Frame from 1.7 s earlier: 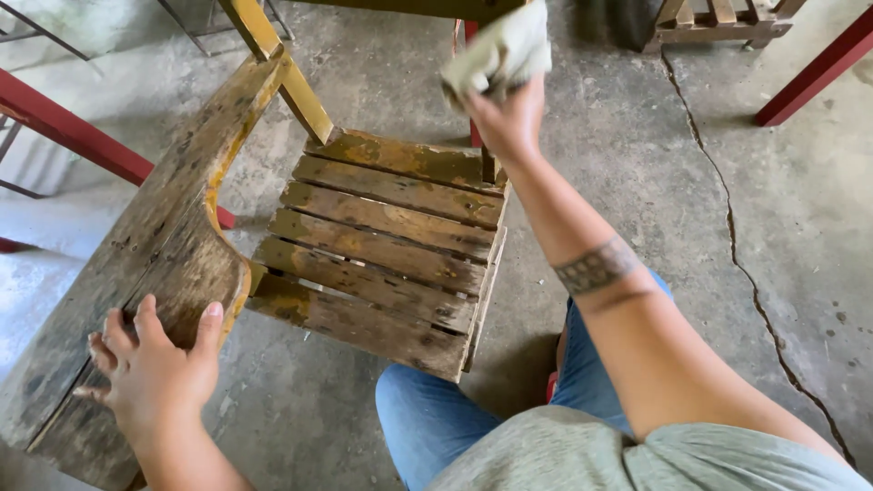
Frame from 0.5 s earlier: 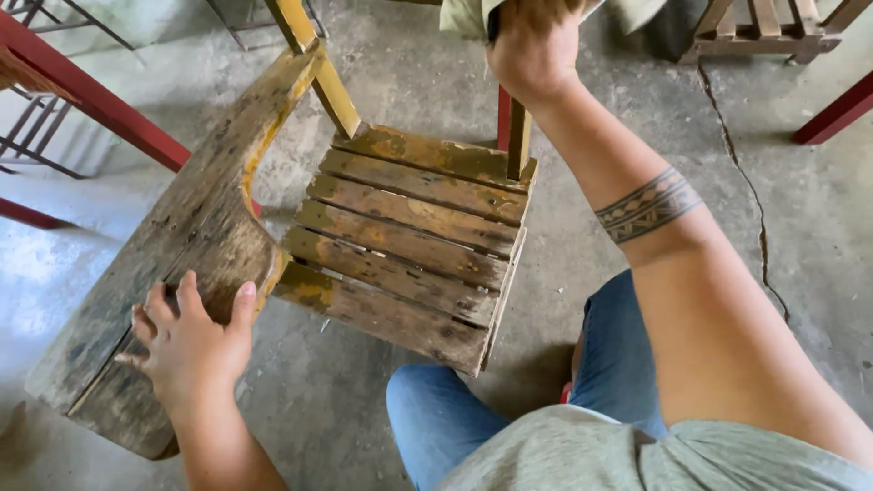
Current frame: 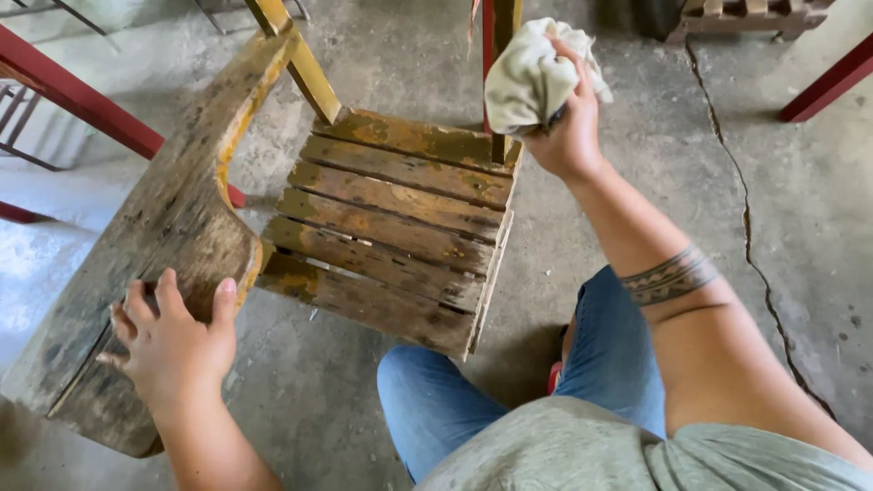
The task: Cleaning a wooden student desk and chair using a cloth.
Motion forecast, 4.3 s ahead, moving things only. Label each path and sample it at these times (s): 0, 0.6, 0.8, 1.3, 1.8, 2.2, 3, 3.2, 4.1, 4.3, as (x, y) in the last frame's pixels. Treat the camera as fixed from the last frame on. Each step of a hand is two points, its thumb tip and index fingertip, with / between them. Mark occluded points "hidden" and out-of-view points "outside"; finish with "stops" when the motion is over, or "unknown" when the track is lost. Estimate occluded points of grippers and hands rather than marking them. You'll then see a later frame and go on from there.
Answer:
off-white cleaning cloth: (529, 76) (541, 143) (521, 161) (535, 113) (502, 263) (517, 177) (485, 293) (495, 273) (347, 211) (478, 215)
worn wooden chair with attached desk: (334, 207) (339, 200) (338, 198) (334, 203) (334, 206) (335, 199) (330, 214) (333, 217) (311, 172) (307, 184)
left hand: (230, 286)/(166, 272) (230, 286)/(163, 271) (229, 286)/(158, 270) (234, 288)/(167, 275) (231, 288)/(163, 274) (230, 285)/(161, 270) (149, 437)/(111, 408) (119, 444)/(110, 423) (221, 294)/(120, 206) (224, 290)/(124, 206)
right hand: (536, 87)/(529, 54) (521, 166)/(535, 154) (511, 178)/(528, 168) (524, 134)/(534, 128) (494, 265)/(504, 240) (509, 190)/(519, 178) (472, 297)/(465, 297) (486, 278)/(479, 273) (402, 255)/(396, 244) (497, 271)/(513, 243)

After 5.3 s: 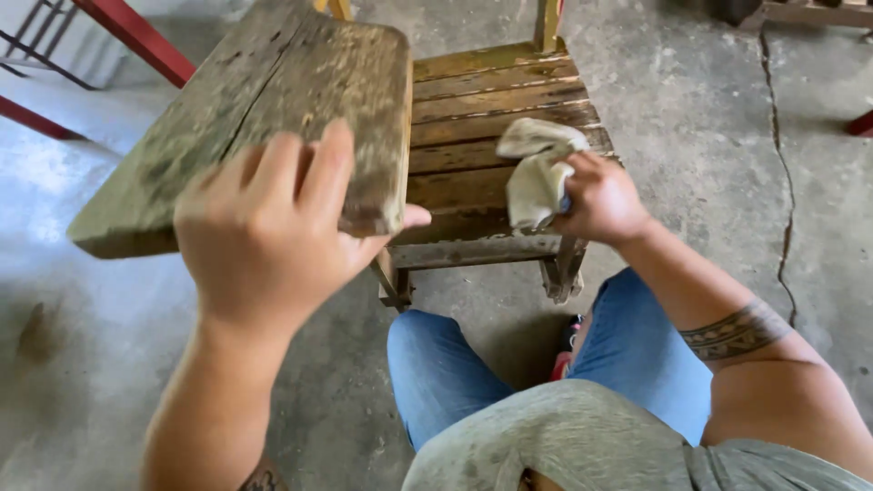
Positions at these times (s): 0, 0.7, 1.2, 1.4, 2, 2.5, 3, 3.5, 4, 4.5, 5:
off-white cleaning cloth: (537, 170) (385, 212) (583, 186) (459, 180) (602, 189) (588, 142) (449, 125) (531, 134) (522, 108) (513, 86) (502, 124)
worn wooden chair with attached desk: (434, 136) (399, 160) (410, 149) (415, 146) (454, 126) (459, 115) (429, 98) (402, 75) (395, 51) (365, 60) (388, 107)
left hand: (430, 224)/(340, 148) (382, 201)/(299, 95) (393, 197)/(346, 75) (384, 189)/(340, 48) (408, 186)/(332, 81) (405, 205)/(322, 103) (392, 202)/(297, 99) (389, 227)/(302, 101) (382, 222)/(286, 117) (358, 204)/(280, 100) (363, 207)/(284, 87)
right hand: (552, 217)/(549, 186) (387, 258)/(371, 244) (576, 221)/(571, 195) (451, 236)/(427, 221) (595, 229)/(588, 204) (592, 155)/(594, 119) (376, 186)/(366, 147) (540, 161)/(540, 138) (371, 117)/(368, 126) (514, 98)/(522, 76) (424, 150)/(406, 122)

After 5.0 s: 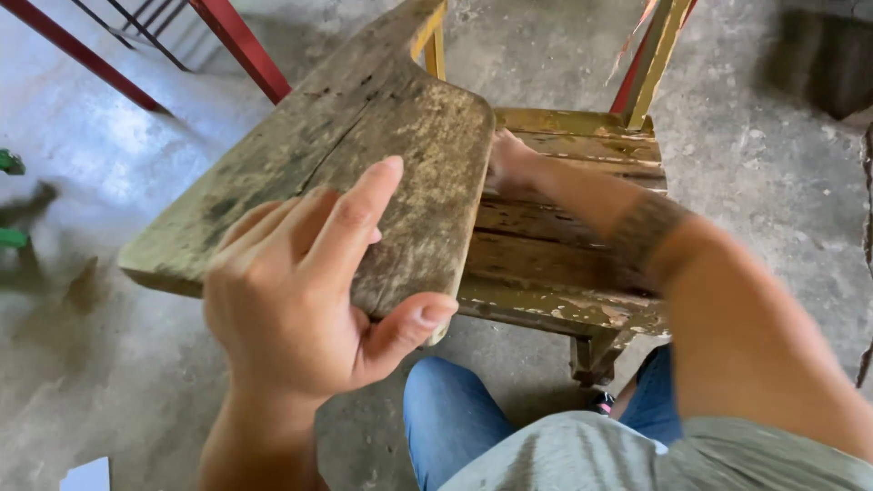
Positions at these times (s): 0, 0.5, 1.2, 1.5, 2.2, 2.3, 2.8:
off-white cleaning cloth: (566, 173) (542, 242) (563, 251) (588, 294) (757, 257) (798, 321) (699, 464)
worn wooden chair with attached desk: (494, 194) (519, 259) (538, 293) (542, 272) (605, 200) (599, 193) (578, 163)
left hand: (453, 294)/(391, 152) (437, 280)/(436, 141) (539, 358)/(496, 215) (387, 336)/(412, 297) (735, 405)/(765, 367) (719, 433)/(770, 376) (490, 122)/(475, 134)
right hand: (480, 181)/(467, 151) (568, 263)/(544, 229) (562, 290)/(569, 267) (594, 331)/(598, 304) (672, 304)/(685, 267) (725, 359)/(712, 307) (727, 461)/(669, 415)

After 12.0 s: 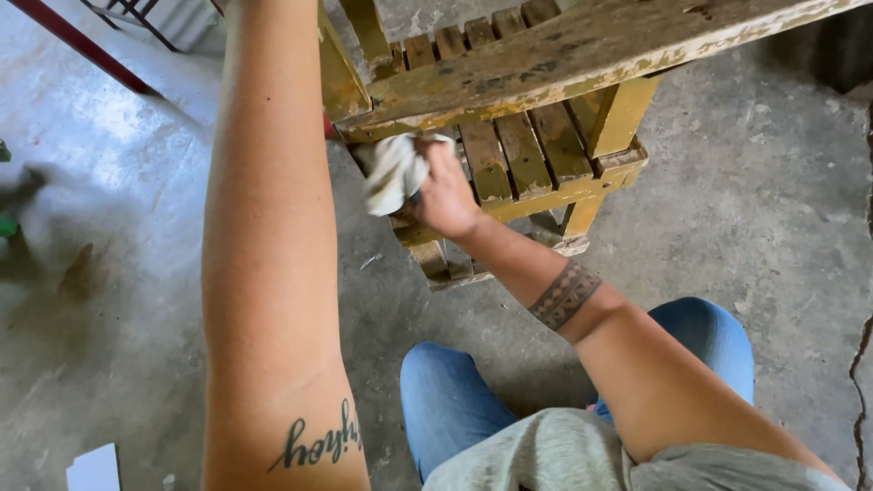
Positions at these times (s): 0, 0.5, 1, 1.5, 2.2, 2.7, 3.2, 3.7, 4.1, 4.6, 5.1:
off-white cleaning cloth: (396, 170) (355, 196) (400, 33) (432, 102) (306, 137) (332, 93) (322, 193) (305, 166) (351, 199) (352, 189) (374, 227)
worn wooden chair with attached desk: (498, 116) (493, 123) (487, 129) (482, 136) (476, 113) (470, 123) (455, 127) (506, 126) (487, 95) (480, 107) (469, 100)
right hand: (410, 183)/(398, 154) (371, 209)/(362, 191) (411, 106)/(405, 44) (499, 57)/(503, 54) (478, 57)/(492, 47) (461, 89)/(479, 51) (469, 128)/(478, 82) (562, 120)/(557, 73) (529, 45)/(537, 10) (535, 58)/(535, 7) (546, 58)/outside

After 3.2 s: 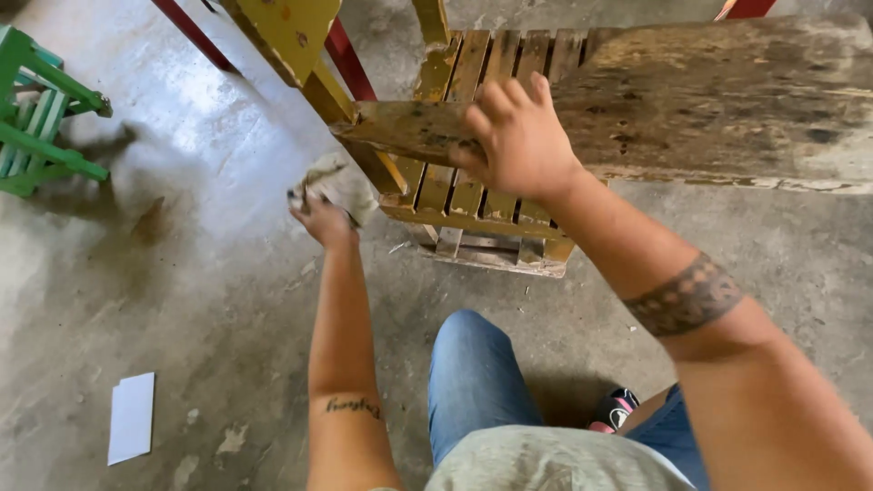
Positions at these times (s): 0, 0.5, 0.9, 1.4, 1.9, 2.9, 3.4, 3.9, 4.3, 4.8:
off-white cleaning cloth: (337, 187) (320, 161) (356, 197) (367, 187) (384, 225) (407, 214) (511, 198) (448, 179) (568, 185) (527, 187)
worn wooden chair with attached desk: (457, 147) (506, 153) (493, 122) (485, 132) (476, 125) (480, 119) (482, 120) (502, 116) (505, 117) (510, 114)
left hand: (309, 188)/(297, 185) (304, 178)/(285, 177) (354, 189)/(327, 186) (372, 207)/(361, 212) (403, 220)/(414, 217) (446, 211)/(415, 209) (576, 217)/(556, 206) (500, 182)/(452, 168) (627, 226)/(618, 186) (534, 214)/(546, 194)
right hand: (469, 151)/(485, 109) (562, 156)/(561, 111) (538, 81)/(550, 50) (543, 94)/(548, 46) (553, 96)/(551, 37) (559, 89)/(559, 32) (565, 90)/(561, 40) (557, 87)/(551, 39) (561, 96)/(546, 37) (554, 87)/(549, 31)

